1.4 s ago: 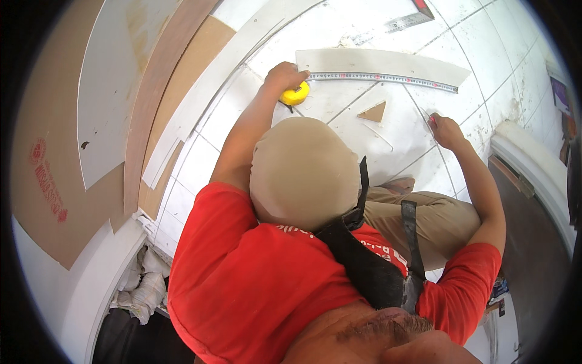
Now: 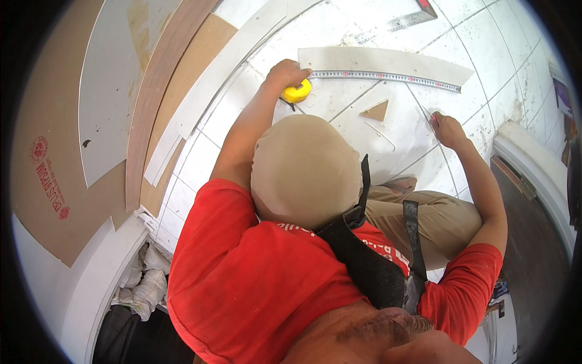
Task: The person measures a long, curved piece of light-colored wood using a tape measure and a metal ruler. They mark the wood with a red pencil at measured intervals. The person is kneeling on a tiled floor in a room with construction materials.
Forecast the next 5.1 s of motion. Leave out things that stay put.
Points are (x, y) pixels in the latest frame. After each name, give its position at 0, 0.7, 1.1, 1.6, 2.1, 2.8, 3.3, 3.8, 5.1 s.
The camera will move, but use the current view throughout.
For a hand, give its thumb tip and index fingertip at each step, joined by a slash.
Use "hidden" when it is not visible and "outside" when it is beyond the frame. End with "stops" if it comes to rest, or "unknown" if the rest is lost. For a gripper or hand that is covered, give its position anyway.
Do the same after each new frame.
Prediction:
yellow tape measure: (296, 90) (296, 90) (295, 92) (296, 93) (298, 92) (300, 93) (279, 89) (277, 91) (284, 98)
light-colored board strip with angled end: (387, 63) (387, 63) (387, 63) (383, 65) (387, 65) (385, 60) (362, 41) (360, 42) (358, 36)
red utility knife: (435, 119) (435, 119) (460, 99) (461, 112) (457, 108) (457, 99) (446, 71) (442, 70) (443, 86)
left hand: (311, 71)/(295, 73) (311, 71)/(296, 73) (309, 74)/(295, 76) (311, 77)/(297, 75) (311, 72)/(298, 74) (310, 73)/(297, 78) (287, 67)/(277, 74) (288, 69)/(275, 77) (293, 72)/(280, 82)
right hand: (433, 119)/(437, 119) (433, 120)/(438, 121) (459, 97)/(462, 102) (462, 95)/(460, 97) (459, 89)/(457, 90) (457, 79)/(456, 78) (442, 51)/(442, 50) (442, 53)/(441, 51) (458, 63)/(453, 73)

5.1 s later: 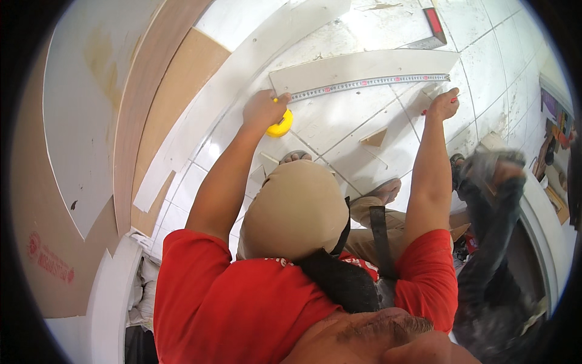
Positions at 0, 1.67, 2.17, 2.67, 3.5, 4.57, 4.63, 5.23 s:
yellow tape measure: (279, 124) (273, 112) (275, 111) (279, 110) stops
red utility knife: (436, 106) (334, 132) stops

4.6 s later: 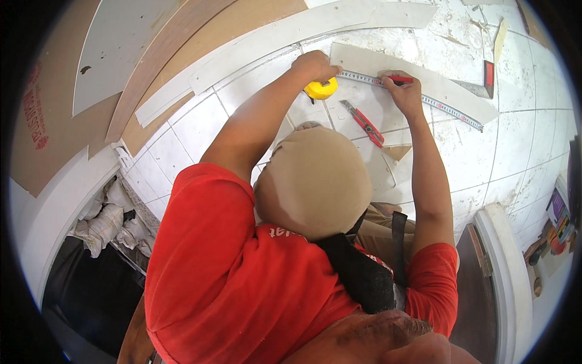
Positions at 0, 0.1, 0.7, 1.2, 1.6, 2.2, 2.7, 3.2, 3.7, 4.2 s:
red pencil: (397, 79) (397, 78) (398, 76) (416, 74) (469, 109) (466, 134) stops
right hand: (383, 77)/(384, 77) (383, 77)/(384, 76) (383, 74)/(384, 74) (403, 65)/(400, 68) (478, 101)/(458, 100) (473, 125)/(463, 120) (465, 117)/(461, 121) stops

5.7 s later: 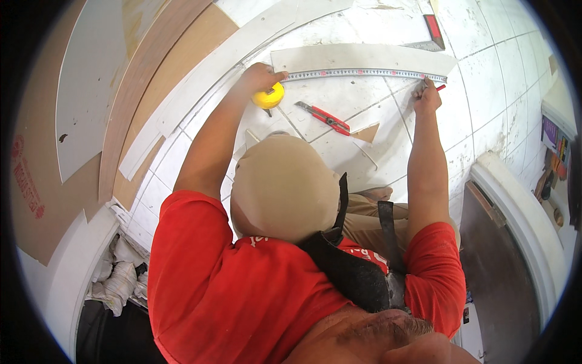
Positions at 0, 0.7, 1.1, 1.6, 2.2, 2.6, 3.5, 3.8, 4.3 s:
red pencil: (434, 90) (435, 91) (434, 90) (434, 91) (434, 94) (435, 81) (352, 66) stops
right hand: (424, 78)/(426, 84) (426, 78)/(425, 83) (425, 78)/(425, 83) (426, 77)/(426, 83) (436, 82)/(425, 83) (445, 74)/(424, 66) (341, 69)/(341, 66) stops

